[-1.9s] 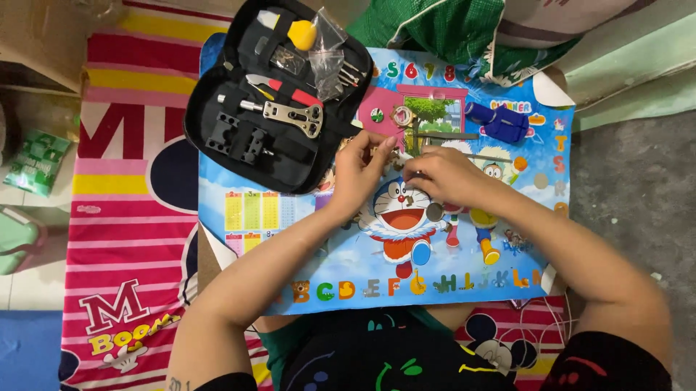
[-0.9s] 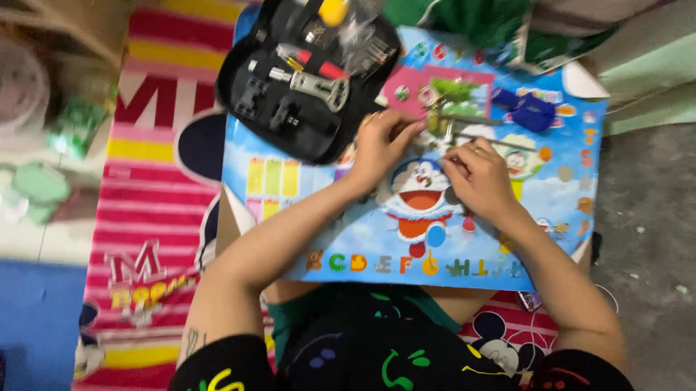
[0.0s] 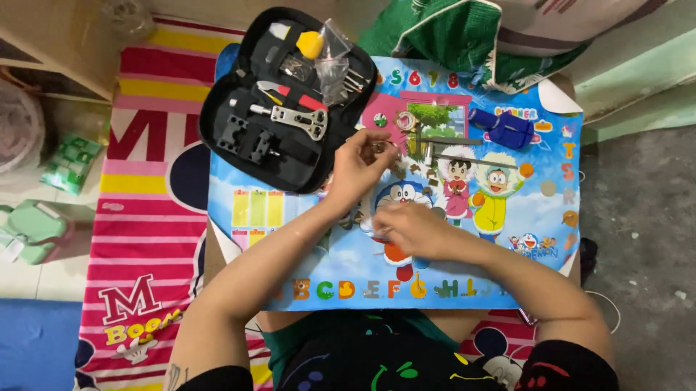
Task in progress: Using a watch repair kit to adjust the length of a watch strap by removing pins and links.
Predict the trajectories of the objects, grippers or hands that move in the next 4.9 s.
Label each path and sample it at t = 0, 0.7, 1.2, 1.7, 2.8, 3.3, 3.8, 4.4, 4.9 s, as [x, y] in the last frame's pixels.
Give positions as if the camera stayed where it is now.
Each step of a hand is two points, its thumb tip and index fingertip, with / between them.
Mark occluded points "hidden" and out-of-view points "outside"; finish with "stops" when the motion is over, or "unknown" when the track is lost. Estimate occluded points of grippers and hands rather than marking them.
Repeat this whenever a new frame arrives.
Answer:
metal watch strap piece: [387, 144] hidden hidden hidden [429, 185] [429, 185] [424, 190] [426, 182] [424, 182]
small clear plastic scrap: [368, 225] [366, 254] [177, 226] hidden hidden hidden hidden hidden hidden
left hand: [397, 152]/[390, 135] [404, 144]/[402, 133] [415, 165]/[412, 139] [395, 168]/[401, 148] [414, 192]/[419, 186] [415, 190]/[417, 186] [415, 194]/[418, 189] [421, 189]/[426, 186] [420, 184]/[423, 183]
right hand: [384, 230]/[379, 233] [307, 252]/[308, 240] [184, 214]/[147, 208] [444, 193]/[433, 198] [444, 190]/[437, 190] [439, 188]/[432, 190] [418, 206]/[419, 205] [420, 209]/[419, 211] [423, 205]/[416, 207]

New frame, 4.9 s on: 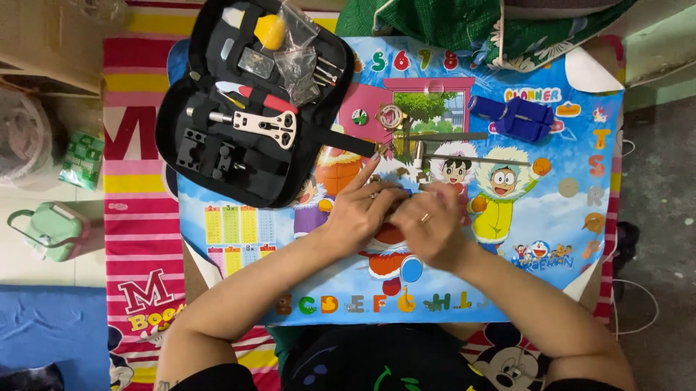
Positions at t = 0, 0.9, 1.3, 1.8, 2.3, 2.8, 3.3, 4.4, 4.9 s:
small watch hammer: [474, 160] [466, 160] [464, 182] [499, 241] [493, 255] [513, 211] [480, 228] [459, 240] [501, 283]
metal watch strap piece: [405, 194] [409, 203] [405, 203] [398, 206] [399, 207] [402, 208] stops
left hand: [399, 197]/[404, 195] [400, 201]/[397, 203] [398, 201]/[395, 207] [394, 202]/[384, 208] [393, 202]/[383, 211] [398, 208]/[392, 211] [398, 212]/[394, 209] [395, 211]/[401, 212] [394, 212]/[400, 213]
right hand: [404, 220]/[398, 220] [486, 175]/[474, 164] [483, 210]/[476, 199] [494, 278]/[493, 261] [486, 284]/[485, 272] [497, 251]/[488, 241] [481, 271]/[481, 258] [467, 281]/[467, 265] [486, 318]/[483, 290]

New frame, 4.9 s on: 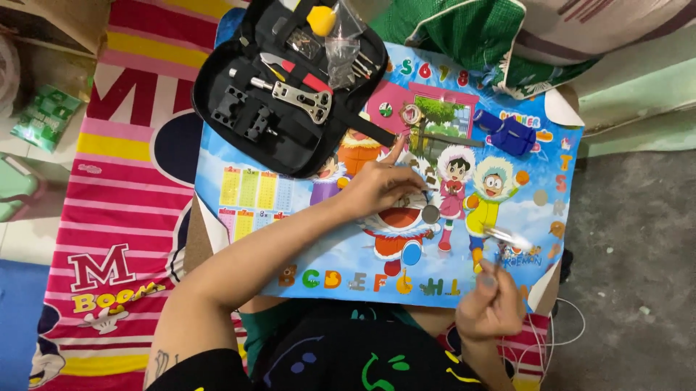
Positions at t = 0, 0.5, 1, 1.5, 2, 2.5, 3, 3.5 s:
small watch hammer: [500, 255] [478, 230] [444, 230] [457, 235] [454, 228] [495, 189] [494, 207] [494, 207]
left hand: [415, 188]/[423, 187] [418, 188]/[423, 187] [404, 189]/[422, 190] [410, 187]/[419, 188] [406, 189]/[420, 187] [418, 193]/[411, 191] [422, 183]/[414, 178] [418, 174]/[410, 173]
right hand: [493, 278]/[485, 261] [478, 264]/[476, 250] [452, 257]/[454, 247] [461, 265]/[465, 255] [460, 259]/[458, 249] [500, 208]/[499, 209] [431, 199]/[429, 190] [422, 185]/[422, 180]

